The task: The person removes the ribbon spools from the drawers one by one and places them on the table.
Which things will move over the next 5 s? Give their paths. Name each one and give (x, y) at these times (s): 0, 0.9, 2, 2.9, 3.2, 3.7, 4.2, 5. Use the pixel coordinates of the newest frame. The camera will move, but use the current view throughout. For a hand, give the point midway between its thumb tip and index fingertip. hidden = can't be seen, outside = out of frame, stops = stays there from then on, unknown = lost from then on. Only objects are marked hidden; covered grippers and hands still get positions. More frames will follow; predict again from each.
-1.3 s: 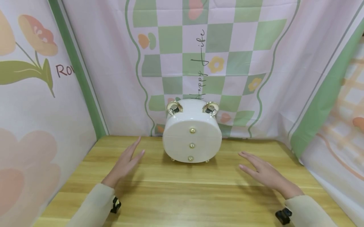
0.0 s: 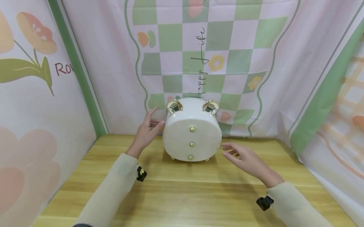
white arched top drawer with gold knob: (192, 128) (192, 128) (192, 128) (191, 132) (191, 134) (191, 139) (192, 142) (193, 144)
left hand: (168, 114) (178, 107) stops
right hand: (229, 149) (212, 137) (199, 130) (199, 135) (199, 140) (200, 146) (201, 151) (206, 152)

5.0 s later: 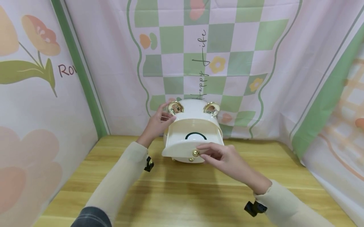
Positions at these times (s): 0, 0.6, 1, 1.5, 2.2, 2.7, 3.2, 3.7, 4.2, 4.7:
dark green ribbon spool: (196, 137) (196, 137) (196, 137) (196, 137) (195, 136) (203, 134) (220, 132) (237, 132) (238, 147) (234, 159)
right hand: (206, 153) (217, 136) (211, 133) (206, 136) (204, 137) (212, 134) (229, 132) (245, 133) (246, 146) (242, 158)

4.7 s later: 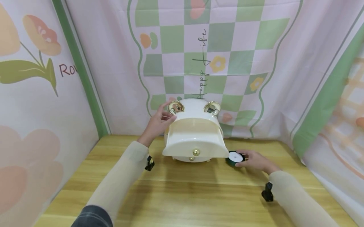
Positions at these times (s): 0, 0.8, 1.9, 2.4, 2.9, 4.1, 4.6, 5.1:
white arched top drawer with gold knob: (195, 144) (195, 144) (195, 144) (195, 144) (195, 144) (192, 133) (192, 129) (193, 129)
right hand: (243, 157) (244, 152) (238, 143) (219, 154) (204, 155) (201, 138) (200, 131) (201, 131)

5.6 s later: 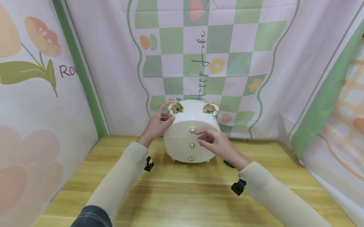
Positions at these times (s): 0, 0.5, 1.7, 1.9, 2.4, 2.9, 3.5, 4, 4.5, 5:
white rectangular middle drawer with gold knob: (192, 145) (192, 145) (192, 146) (192, 148) (192, 150) (193, 156) (194, 159) (195, 161) stops
right hand: (204, 138) (202, 146) (198, 148) (198, 150) (199, 157) (199, 167) (201, 171) (201, 174) stops

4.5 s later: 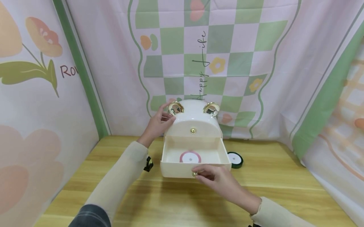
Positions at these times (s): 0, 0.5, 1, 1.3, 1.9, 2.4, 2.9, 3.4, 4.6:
pink ribbon spool: (190, 158) (190, 158) (190, 158) (190, 158) (190, 158) (190, 158) (187, 159) (184, 157) (191, 151)
right hand: (201, 175) (200, 176) (205, 163) (203, 157) (198, 150) (197, 155) (195, 160) (190, 159) (197, 153)

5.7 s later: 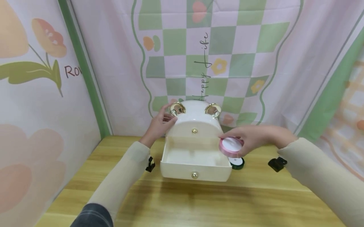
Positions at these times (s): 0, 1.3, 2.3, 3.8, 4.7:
pink ribbon spool: (231, 146) (255, 158) (253, 162) stops
right hand: (234, 148) (261, 158) (260, 161) (243, 147) (214, 170)

